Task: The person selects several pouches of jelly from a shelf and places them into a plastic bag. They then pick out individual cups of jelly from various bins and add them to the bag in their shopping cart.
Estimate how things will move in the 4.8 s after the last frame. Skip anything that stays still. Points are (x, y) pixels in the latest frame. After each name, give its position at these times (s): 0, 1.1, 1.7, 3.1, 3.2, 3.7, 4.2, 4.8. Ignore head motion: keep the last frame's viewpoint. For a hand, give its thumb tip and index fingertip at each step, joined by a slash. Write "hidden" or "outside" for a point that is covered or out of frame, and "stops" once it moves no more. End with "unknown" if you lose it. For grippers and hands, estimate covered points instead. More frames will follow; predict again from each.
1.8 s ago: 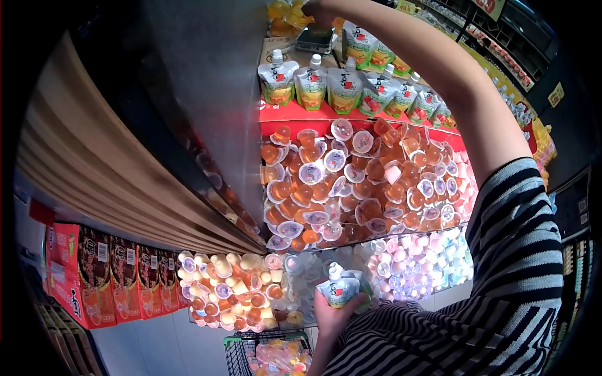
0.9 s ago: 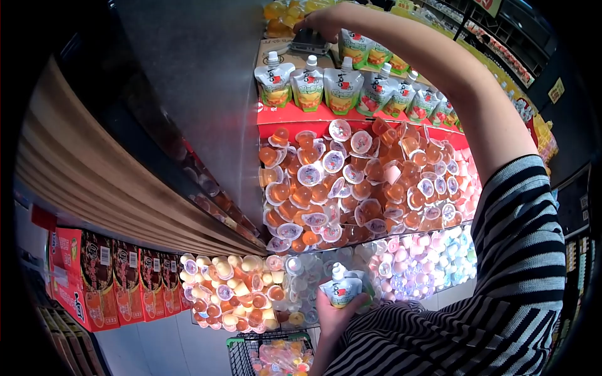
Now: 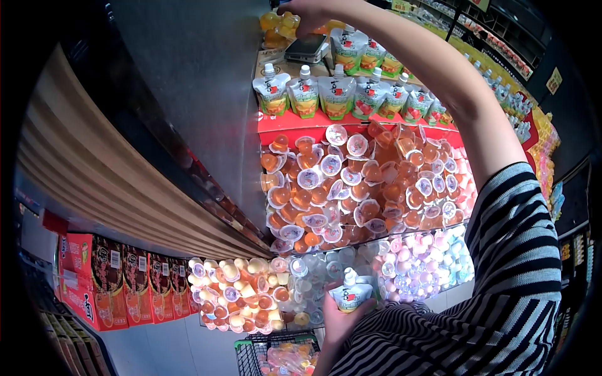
green and white jelly pouch: (350, 294) (319, 307) (338, 329) (336, 314) (338, 313) (350, 307) (362, 213) (299, 17)
green and white jelly pouch: hidden (333, 103) (310, 46) (283, 21) (287, 20) (305, 21) (322, 35) (328, 37)
left hand: (373, 301)/(344, 283) (351, 300)/(315, 292) (359, 329)/(336, 318) (352, 316)/(335, 307) (356, 315)/(336, 307) (362, 314)/(347, 299) (363, 227)/(348, 209) (295, 11)/(280, 4)
right hand: (303, 26)/(285, 14) (344, 84)/(329, 73) (312, 40)/(311, 26) outside/(288, 4) outside/(289, 2) (302, 1)/outside (321, 18)/(312, 2) (326, 20)/(311, 7)

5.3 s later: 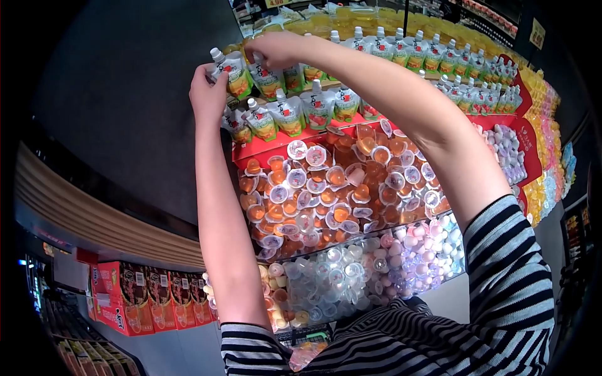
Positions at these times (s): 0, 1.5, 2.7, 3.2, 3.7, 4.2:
green and white jelly pouch: (233, 75) (246, 90) (248, 92) (244, 87) (247, 88) (284, 87)
left hand: (226, 72)/(216, 68) (237, 86)/(230, 77) (242, 84)/(235, 73) (231, 79)/(227, 70) (240, 80)/(224, 63) (289, 73)/(266, 47)
right hand: (265, 63)/(252, 59) (265, 71)/(247, 65) (267, 66)/(246, 46) (340, 76)/(320, 49) (436, 146)/(428, 105) (471, 240)/(454, 248)

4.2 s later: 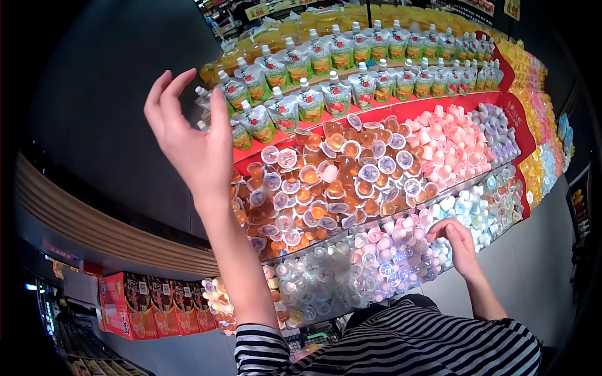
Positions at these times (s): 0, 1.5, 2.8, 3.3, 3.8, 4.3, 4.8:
shopping cart with green trim: (309, 344) outside (427, 361) (459, 358) (483, 340) (507, 314) (497, 324)
left hand: (214, 91)/(193, 76) (358, 375)/outside (464, 330)/(443, 341) (486, 315)/(473, 324) (503, 305)/(488, 317) (519, 266)/(510, 269) (505, 284)/(499, 294)
right hand: (449, 224)/(433, 234) (484, 330)/(480, 327) (528, 252)/(524, 250) (550, 265)/(545, 265) (561, 228)/(559, 226) (558, 200)/(556, 199) (555, 210)/(553, 209)

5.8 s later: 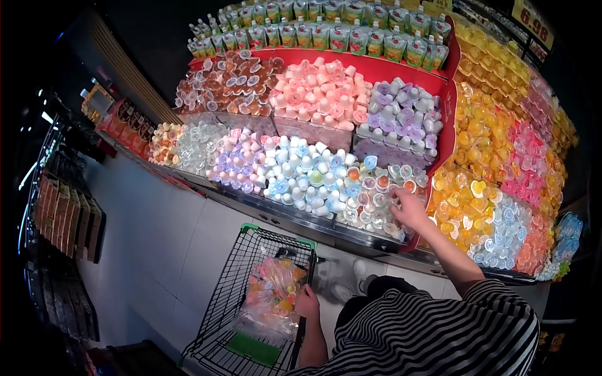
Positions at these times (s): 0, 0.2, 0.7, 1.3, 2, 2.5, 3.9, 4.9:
shopping cart with green trim: (256, 303) (251, 302) (247, 294) stops
small orange jelly cup: (383, 182) (384, 180) (387, 180) (372, 232) (375, 187) (382, 186) stops
left hand: (307, 286)/(304, 288) (296, 287)/(296, 288) (337, 241)/(337, 239) (366, 241)/(361, 234) (333, 251)/(330, 247) (351, 254)/(350, 253) (392, 247)/(392, 236) (352, 278)/(358, 286)
right hand: (393, 208)/(392, 195) (388, 189)/(387, 176) (391, 182)/(396, 174) (378, 240)/(372, 224) (381, 190)/(380, 181) (420, 186)/(418, 183) (467, 198)/(472, 190) (428, 239)/(424, 244)

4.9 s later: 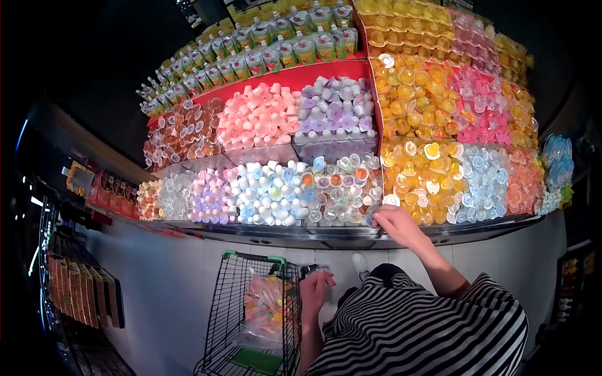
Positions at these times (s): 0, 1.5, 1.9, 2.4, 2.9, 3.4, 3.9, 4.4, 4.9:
pink jelly cup: hidden hidden hidden (252, 126) (316, 172) (362, 158) (389, 158) (379, 165) (368, 172)
left hand: (323, 273)/(331, 279) (352, 215)/(352, 204) (296, 163)/(300, 162) (255, 126)/(250, 121) (309, 179)/(312, 168) (344, 190)/(344, 179) (350, 196)/(352, 191) (344, 198)/(347, 194) (336, 191)/(340, 188)
right hand: (376, 218)/(377, 224) (378, 219)/(371, 217) (372, 194)/(365, 200) (348, 209)/(345, 205) (333, 187)/(332, 171) (364, 163)/(362, 155) (400, 150)/(382, 158) (390, 158)/(370, 170) (363, 180)/(373, 165)

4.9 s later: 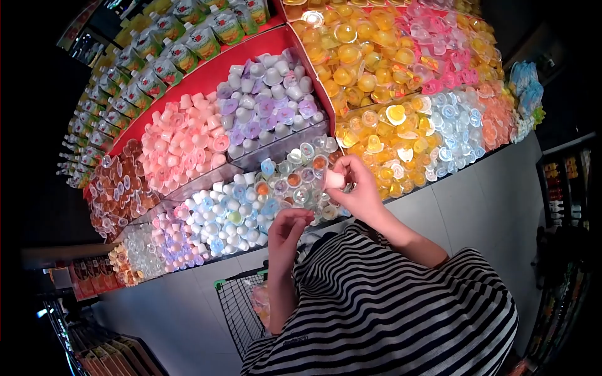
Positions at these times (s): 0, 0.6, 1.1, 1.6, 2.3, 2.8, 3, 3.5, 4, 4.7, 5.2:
pink jelly cup: (333, 180) (317, 200) (266, 207) (176, 167) hidden hidden hidden hidden hidden hidden hidden
large yellow jelly cup: hidden hidden hidden hidden hidden hidden (368, 27) (412, 26) (469, 100) (455, 108) (464, 113)
left hand: (303, 219)/(305, 212) (313, 225)/(300, 207) (273, 207)/(261, 200) (185, 165)/(167, 162) (313, 241)/(311, 238) (358, 224)/(358, 220) (375, 226)/(373, 222) (382, 239)/(380, 235) (395, 220)/(394, 216) (404, 228)/(401, 223) (411, 226)/(409, 221)
right hand: (329, 190)/(336, 172) (314, 213)/(319, 198) (316, 223)/(308, 208) (336, 225)/(335, 211) (347, 198)/(350, 197) (399, 77)/(393, 66) (379, 42)/(374, 27) (416, 28)/(410, 15) (459, 108)/(476, 100) (455, 105)/(443, 114) (466, 107)/(454, 127)

